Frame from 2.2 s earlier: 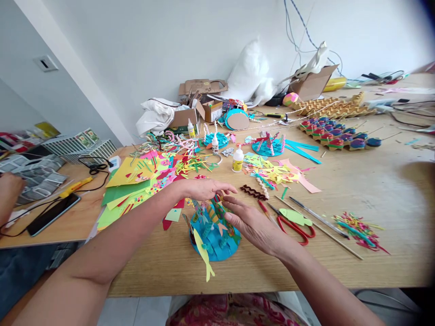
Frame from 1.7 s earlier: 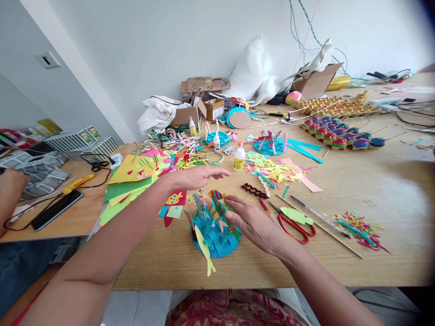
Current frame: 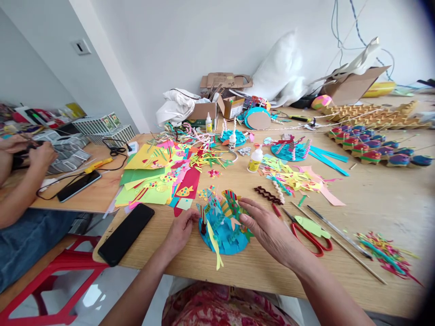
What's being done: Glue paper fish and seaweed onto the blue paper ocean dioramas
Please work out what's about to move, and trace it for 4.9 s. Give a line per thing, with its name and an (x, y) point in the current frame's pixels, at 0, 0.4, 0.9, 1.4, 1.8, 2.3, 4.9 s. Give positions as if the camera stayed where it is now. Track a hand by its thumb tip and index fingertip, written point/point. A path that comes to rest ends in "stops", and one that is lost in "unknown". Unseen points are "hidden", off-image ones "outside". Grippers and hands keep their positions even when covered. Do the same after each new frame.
blue paper ocean diorama with colorful fish: (225, 228) (227, 232) (232, 238) stops
left hand: (193, 220)/(201, 218) (194, 227)/(202, 226) (198, 244)/(208, 238) (209, 200)/(212, 196) (231, 210)/(233, 207) (231, 216)/(234, 210) (232, 214)/(231, 208)
right hand: (239, 216)/(231, 205) (242, 215)/(234, 205) (251, 216)/(238, 209) (250, 214)/(236, 210) (250, 213)/(236, 206) (252, 211)/(236, 204) (255, 230)/(249, 234)

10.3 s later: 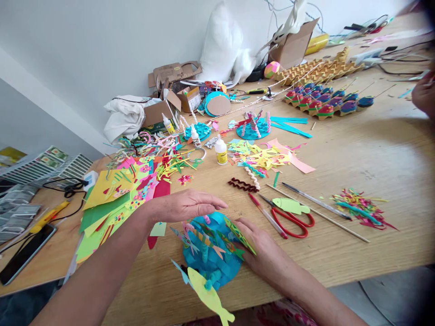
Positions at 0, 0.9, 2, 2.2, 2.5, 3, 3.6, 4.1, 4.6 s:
left hand: (216, 211)/(229, 209) (231, 230)/(241, 230) (231, 234)/(242, 229) (231, 233)/(241, 230) (230, 235)/(240, 232) stops
right hand: (234, 242)/(225, 235) (264, 235)/(248, 220) (265, 255)/(257, 252) (257, 272)/(256, 278) (241, 286)/(245, 292) (237, 282)/(240, 285) (243, 274)/(240, 277) (245, 270)/(245, 277) (248, 255)/(245, 252)

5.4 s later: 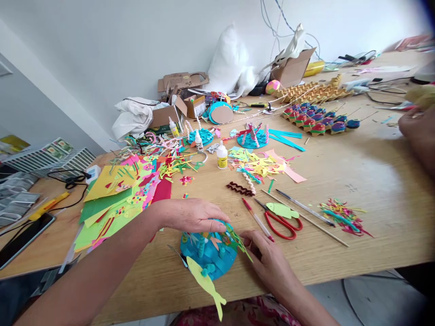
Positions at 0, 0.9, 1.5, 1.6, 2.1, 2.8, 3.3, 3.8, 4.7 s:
right hand: (244, 244)/(238, 241) (245, 245)/(238, 242) (244, 242)/(239, 241) (244, 243)/(238, 243) (237, 247)/(234, 240) (234, 242)/(229, 242) (230, 235)/(226, 238) stops

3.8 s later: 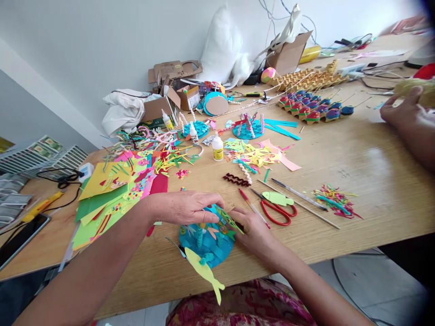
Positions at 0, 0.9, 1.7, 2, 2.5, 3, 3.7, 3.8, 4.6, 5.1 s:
left hand: (220, 222)/(228, 213) (221, 222)/(229, 224) (221, 223)/(228, 225) (221, 223)/(228, 224) (219, 222)/(226, 222) (220, 223)/(227, 225) stops
right hand: (226, 223)/(224, 227) (226, 223)/(225, 226) (237, 228)/(231, 231) (239, 228)/(232, 230) (240, 228)/(233, 230) (240, 228)/(234, 230) (236, 228)/(229, 220) (238, 228)/(233, 225) (251, 231)/(251, 237) (218, 267)/(227, 273)

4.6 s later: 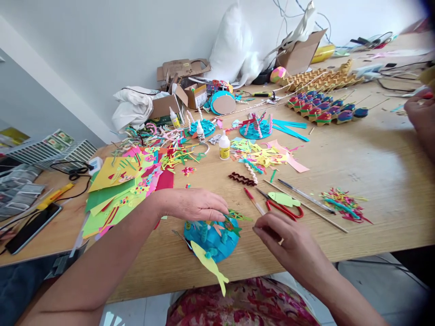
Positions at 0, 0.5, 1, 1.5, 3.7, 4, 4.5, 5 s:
blue paper ocean diorama with colorful fish: (211, 235) (211, 235) (209, 228) (202, 217) stops
left hand: (226, 221)/(234, 223) (225, 221)/(233, 223) (222, 212)/(229, 214) (216, 197)/(221, 199) (181, 199)/(182, 197) (188, 197)/(191, 192) (197, 196)/(201, 191) (195, 198)/(198, 198)
right hand: (256, 229)/(256, 235) (221, 263)/(230, 269) (225, 248)/(230, 253) (225, 228)/(229, 231) (215, 200)/(210, 199) stops

